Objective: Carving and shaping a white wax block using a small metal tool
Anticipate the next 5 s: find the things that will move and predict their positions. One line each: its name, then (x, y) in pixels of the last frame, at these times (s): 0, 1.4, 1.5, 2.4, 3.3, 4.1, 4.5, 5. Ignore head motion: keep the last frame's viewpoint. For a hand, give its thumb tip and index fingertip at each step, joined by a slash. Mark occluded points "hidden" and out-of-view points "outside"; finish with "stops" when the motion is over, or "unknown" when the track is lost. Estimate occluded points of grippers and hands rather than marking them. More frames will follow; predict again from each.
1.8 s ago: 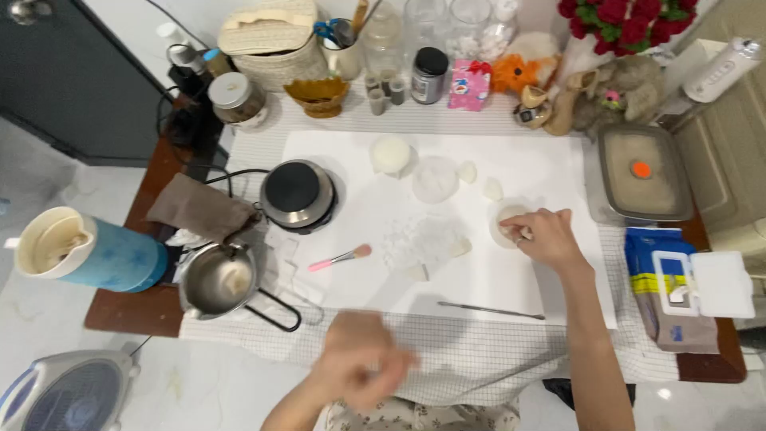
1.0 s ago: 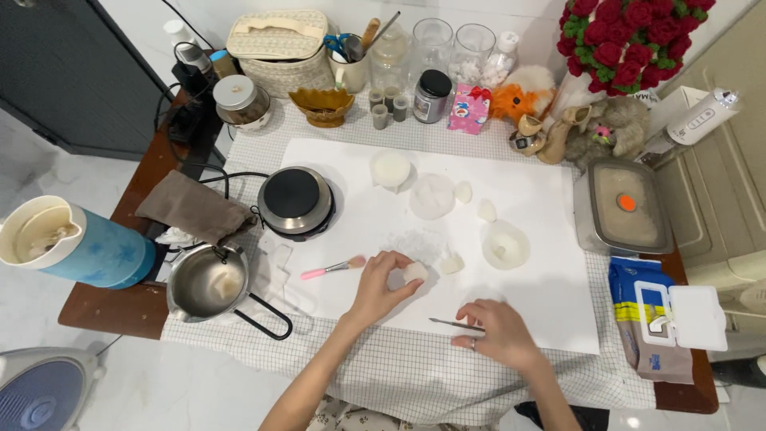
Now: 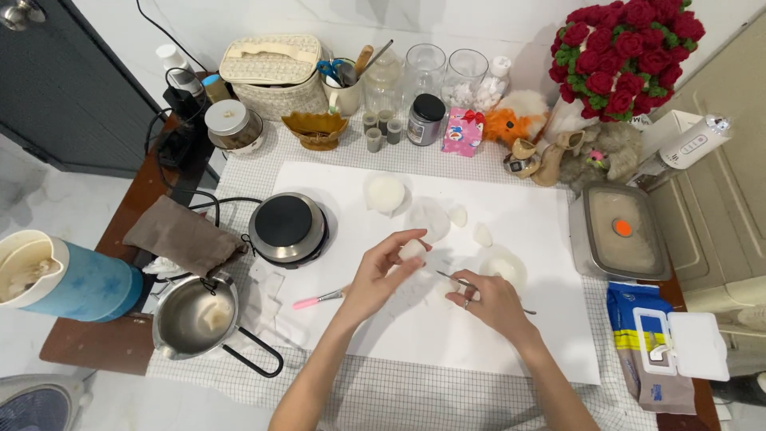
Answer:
thin metal carving tool: (483, 291) (504, 197) (505, 182) (471, 171) (456, 198) (442, 181) (449, 183) (446, 198)
white wax wedge: (446, 287) (488, 242) (489, 232) (456, 219) (454, 235) (448, 218) (442, 231) (450, 238)
white wax wedge: (457, 215) (457, 215) (457, 215) (441, 217) (430, 230) (422, 224) (417, 231) (423, 235)
left hand: (421, 261)/(426, 229) (437, 256)/(447, 241) (423, 257)/(426, 247) (447, 243)/(453, 185) (446, 244)/(440, 202) (440, 230)/(439, 196) (435, 233)/(442, 214) (440, 241)/(450, 222)
right hand: (452, 298)/(453, 284) (497, 245)/(496, 225) (497, 224)/(496, 219) (447, 213)/(452, 205) (454, 210)/(467, 207) (447, 230)/(463, 221) (434, 251)/(457, 215) (436, 268)/(455, 223)

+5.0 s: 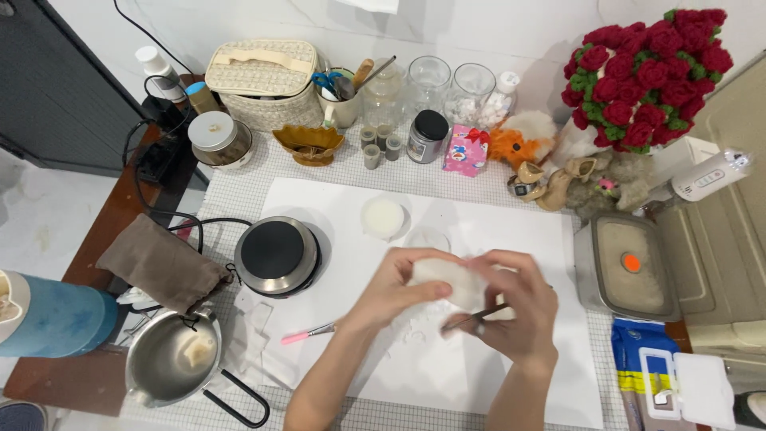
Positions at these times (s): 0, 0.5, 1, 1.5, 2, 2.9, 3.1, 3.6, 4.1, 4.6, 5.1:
thin metal carving tool: (488, 312) (493, 261) hidden hidden hidden (499, 332) (503, 319) (501, 319) (500, 324) (517, 356) (498, 286)
white wax wedge: (463, 285) (411, 221) (348, 208) (351, 206) (415, 223) (462, 277) (471, 279) (470, 296) (473, 308) (485, 326) (480, 258)
white wax wedge: (431, 274) (384, 222) (324, 217) (331, 216) (388, 229) (425, 274) (434, 273) (436, 280) (440, 284) (458, 298) (457, 241)
round black jar lid: (431, 125) (431, 125) (429, 124) (431, 111) (418, 190) stops
left hand: (453, 289)/(462, 265) (407, 236)/(403, 202) (341, 218)/(343, 188) (342, 217)/(343, 188) (411, 240)/(402, 207) (452, 299)/(441, 245) (449, 293)/(447, 245) (453, 295)/(455, 258) (456, 300)/(464, 262) (472, 319)/(451, 285) (463, 249)/(466, 240)
right hand: (447, 321)/(469, 269) (483, 231)/(469, 222) (430, 126)/(457, 110) (427, 122)/(451, 108) (428, 181)/(438, 166) (454, 296)/(463, 255) (460, 303)/(473, 257) (463, 296)/(467, 277) (466, 300)/(467, 287) (488, 326)/(486, 304) (503, 274)/(481, 251)

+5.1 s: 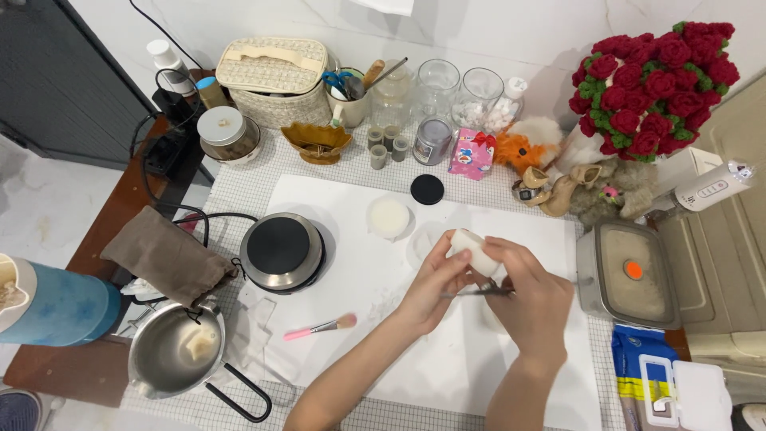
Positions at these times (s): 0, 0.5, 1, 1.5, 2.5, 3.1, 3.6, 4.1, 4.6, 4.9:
thin metal carving tool: (503, 290) (490, 269) (489, 269) (530, 277) (506, 317) (517, 323) (503, 301) (500, 291) (499, 294) (498, 298)
white wax wedge: (486, 262) (468, 246) (467, 245) (450, 243) (502, 289) (499, 306) (476, 283) (471, 271) (469, 276) (472, 282)
white wax wedge: (463, 244) (451, 230) (450, 231) (427, 225) (470, 266) (467, 279) (454, 260) (451, 253) stops
left hand: (469, 252)/(471, 244) (451, 235)/(456, 233) (453, 237)/(459, 233) (430, 237)/(442, 217) (449, 267)/(468, 257) (478, 304)/(472, 273) (456, 268)/(460, 267) (450, 257)/(467, 267) (455, 262)/(467, 241) (453, 266)/(468, 240)
right hand: (508, 279)/(487, 254) (458, 246)/(466, 239) (454, 248)/(465, 233) (501, 265)/(528, 232) (462, 271)/(487, 262) (468, 281)/(489, 276) (491, 261)/(470, 255) (474, 268)/(465, 252) (503, 267)/(465, 253) (482, 255)/(467, 257)

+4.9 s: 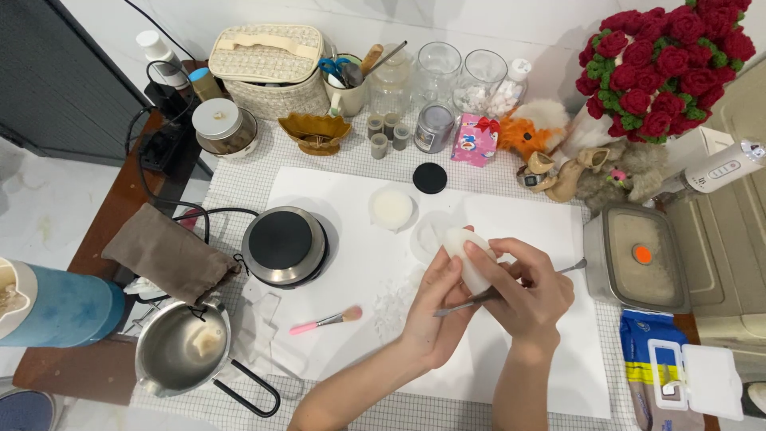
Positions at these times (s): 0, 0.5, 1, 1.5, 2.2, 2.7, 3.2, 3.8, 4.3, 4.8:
thin metal carving tool: (505, 290) (521, 269) (504, 277) (507, 272) (511, 302) (524, 293) (587, 298) (591, 283) (636, 315) (632, 300)
white wax wedge: (478, 274) (440, 246) (449, 264) (464, 280) (464, 283) (468, 285) (534, 276) (539, 264) (591, 281) (587, 267)
white wax wedge: (461, 244) (424, 223) (437, 234) (465, 248) (478, 255) (480, 260) (553, 256) (559, 244) (619, 263) (614, 249)
small purple-grey jar: (433, 129) (433, 129) (433, 129) (433, 129) (433, 129) (433, 129) (430, 125) (431, 123) (480, 266) (465, 200)
left hand: (458, 258)/(473, 231) (419, 230)/(432, 212) (433, 249)/(446, 219) (459, 256)/(474, 235) (459, 247)/(496, 251) (477, 259)/(502, 262) (439, 139)/(411, 121) (445, 131)/(416, 105) (442, 258)/(452, 255) unknown
right hand: (488, 246)/(472, 248) (502, 271)/(491, 250) (495, 272)/(485, 267) (450, 327)/(483, 211) (443, 309)/(476, 234) (458, 294)/(480, 243) (514, 283)/(565, 233) (513, 269)/(566, 222) (567, 283)/(624, 243) (565, 270)/(621, 235)

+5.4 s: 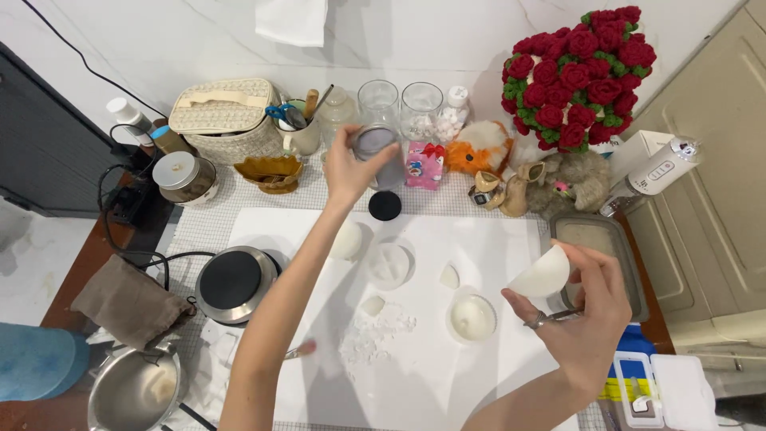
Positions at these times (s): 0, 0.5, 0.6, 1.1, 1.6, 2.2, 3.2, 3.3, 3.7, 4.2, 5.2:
thin metal carving tool: (565, 314) (560, 299) (555, 296) (514, 286) (473, 300) (411, 321) (417, 298) (417, 298) (416, 304) (419, 314) (422, 320)
white wax wedge: (528, 284) (524, 270) (519, 269) (484, 263) (424, 352) (403, 337) (413, 318) (414, 318) (412, 329) (405, 330) (392, 316)
white wax wedge: (552, 263) (547, 251) (542, 250) (505, 243) (423, 312) (397, 299) (393, 286) (394, 285) (397, 293) (398, 291) (393, 281)
left hand: (396, 149)/(365, 132) (395, 158)/(367, 140) (394, 160)/(366, 142) (396, 177)/(405, 177) (397, 324)/(447, 321) (387, 316)/(421, 328) (392, 304)/(403, 309) (391, 304)/(406, 311) (387, 308)/(424, 312) (391, 305)/(445, 301) (375, 289)/(428, 295)
right hand: (506, 287)/(554, 250) (502, 274)/(550, 236) (497, 272)/(546, 234) (458, 271)/(507, 225) (405, 389)/(401, 285) (388, 362)/(376, 282) (414, 343)/(378, 277) (409, 342)/(380, 277) (388, 322)/(381, 283) (387, 370)/(378, 277) (370, 346)/(383, 261)

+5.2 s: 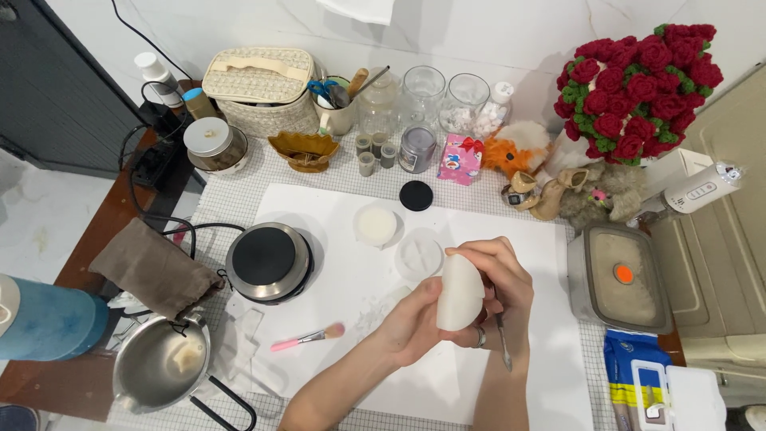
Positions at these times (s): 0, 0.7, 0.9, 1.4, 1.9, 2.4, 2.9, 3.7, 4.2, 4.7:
thin metal carving tool: (497, 317) (510, 309) (514, 317) (475, 306) (473, 306) (492, 314) (494, 303) (479, 300) (484, 303) (481, 310)
white wax wedge: (458, 310) (508, 331) (507, 333) (477, 329) (479, 341) (463, 339) (441, 288) (444, 279) (449, 284) (446, 294)
white wax wedge: (461, 275) (481, 294) (473, 302) (438, 320) (440, 328) (449, 301) (457, 264) (453, 254) (459, 255) (451, 263)
left hand: (442, 281)/(487, 292) (467, 309)/(475, 319) (486, 347)/(447, 303) (462, 331)/(461, 305) (469, 346)/(465, 318) (457, 343)/(450, 246) (436, 249)/(483, 279) (439, 250)/(470, 265) (440, 252)/(476, 266) (437, 253)/(476, 278)
right hand: (445, 338)/(450, 255) (524, 338)/(457, 280) (530, 347)/(452, 291) (501, 344)/(437, 287) (487, 349)/(428, 290) (474, 368)/(435, 291) (428, 301)/(462, 242) (420, 292)/(447, 240) (425, 295)/(453, 240) (419, 311)/(445, 246)

